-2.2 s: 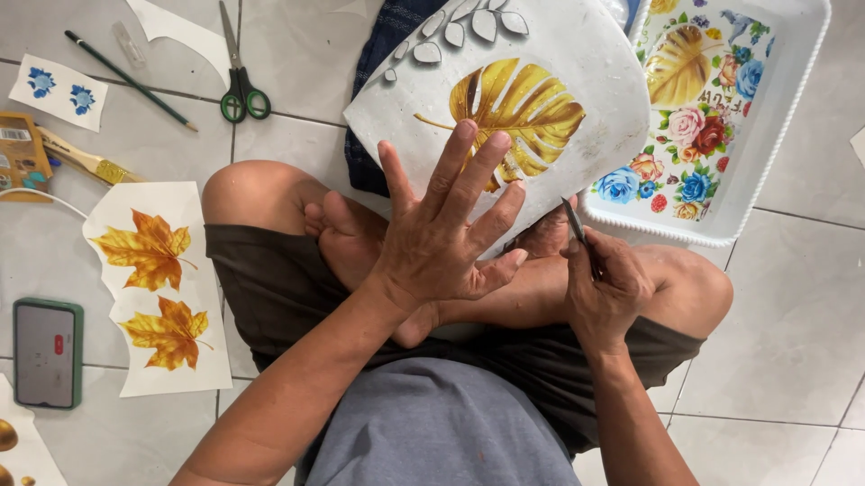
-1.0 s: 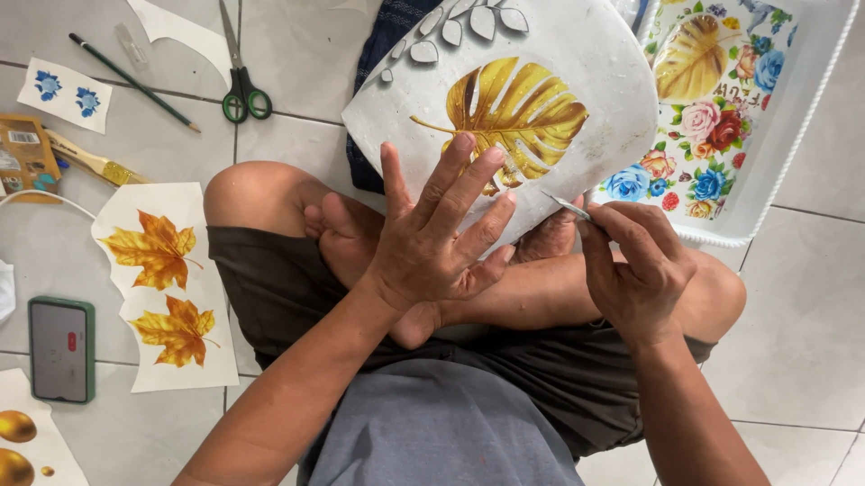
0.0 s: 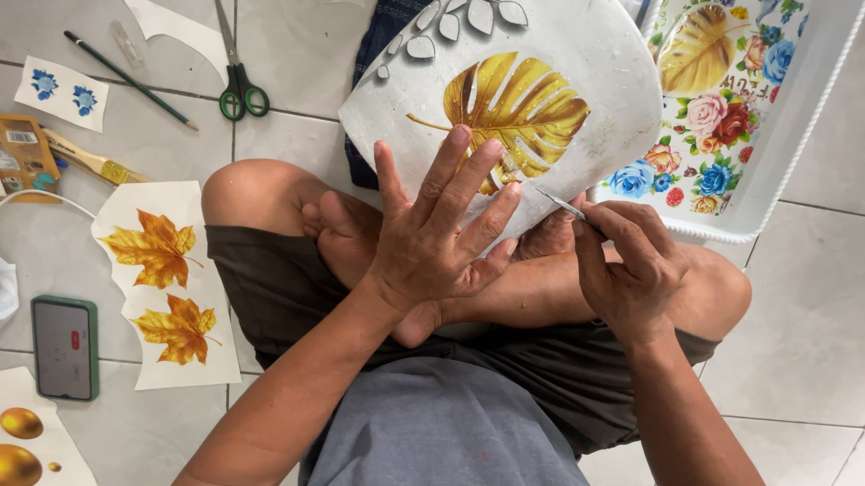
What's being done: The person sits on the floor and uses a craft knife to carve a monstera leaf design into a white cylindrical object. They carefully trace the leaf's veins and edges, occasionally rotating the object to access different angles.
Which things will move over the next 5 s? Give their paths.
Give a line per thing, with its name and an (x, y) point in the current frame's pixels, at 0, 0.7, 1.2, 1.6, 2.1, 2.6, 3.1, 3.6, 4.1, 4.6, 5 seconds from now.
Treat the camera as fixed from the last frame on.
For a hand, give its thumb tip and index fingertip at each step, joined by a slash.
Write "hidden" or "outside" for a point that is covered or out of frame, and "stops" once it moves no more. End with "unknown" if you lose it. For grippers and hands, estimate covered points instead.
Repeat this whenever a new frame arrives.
white cylindrical pot with gold monstera leaf: (503, 113) (504, 114) (504, 111) (503, 112) (535, 111) (497, 113) (485, 78) (508, 89) (565, 83) (572, 54) (538, 54)
craft knife: (573, 212) (579, 217) (566, 212) (606, 192) (601, 272) (652, 146) outside outside (668, 171) (601, 172) (583, 163)
left hand: (511, 233)/(518, 189) (514, 237)/(521, 185) (507, 242)/(509, 201) (503, 242)/(507, 203) outside (338, 18)/(357, 57) (315, 72)/(349, 100) (373, 180)/(375, 159) outside (581, 74)/outside (581, 103)/outside
right hand: (583, 212)/(586, 209) (581, 217)/(587, 214) (581, 211)/(584, 212) (609, 198)/(612, 196) (618, 239)/(590, 220) (640, 139)/(610, 150) outside outside (644, 220)/(663, 180) (601, 224)/(620, 174) (584, 216)/(601, 165)

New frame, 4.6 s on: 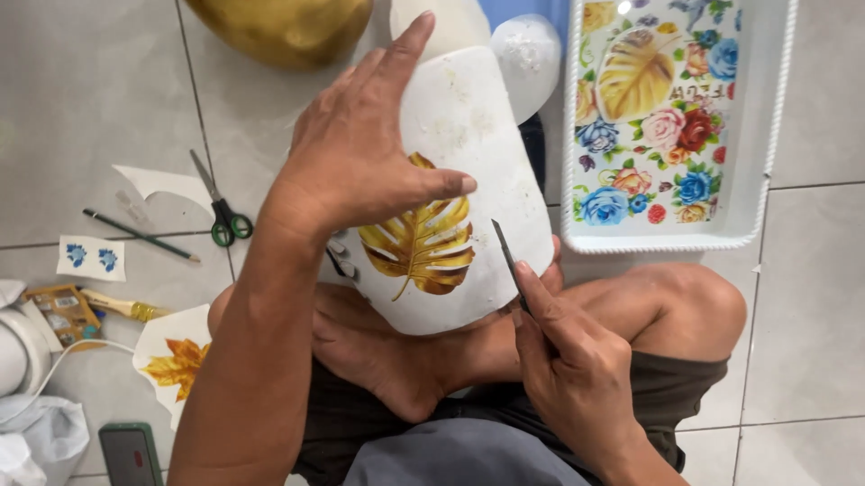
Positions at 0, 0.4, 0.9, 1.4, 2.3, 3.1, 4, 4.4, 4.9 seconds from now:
white cylindrical pot with gold monstera leaf: (432, 203) (410, 202) (415, 194) (435, 192) (431, 195) (429, 198) (428, 205) stops
craft knife: (512, 267) (495, 261) (516, 258) (511, 254) (506, 254) (507, 258) (496, 272) (515, 267) (509, 258)
left hand: (471, 187)/(429, 15) (488, 200)/(439, 21) (475, 208)/(405, 49) (477, 208)/(402, 56) (475, 207)/(402, 59) (472, 210)/(405, 60) (473, 208)/(401, 69) (472, 206)/(404, 69) (472, 190)/(406, 68)
right hand: (527, 311)/(525, 270) (511, 306)/(506, 266) (528, 305)/(529, 263) (524, 296)/(523, 257) (519, 293)/(517, 253) (520, 296)/(518, 257) (500, 322)/(503, 276) (521, 311)/(524, 268) (516, 300)/(516, 251)

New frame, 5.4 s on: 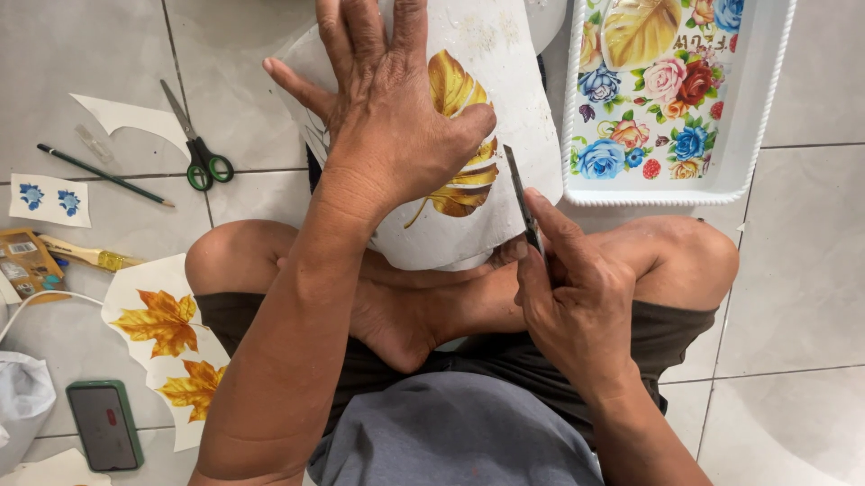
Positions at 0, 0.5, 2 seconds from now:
craft knife: (522, 200) (525, 208) (548, 191)
right hand: (533, 246)/(534, 192) (532, 248)/(536, 196) (546, 234)/(562, 181)

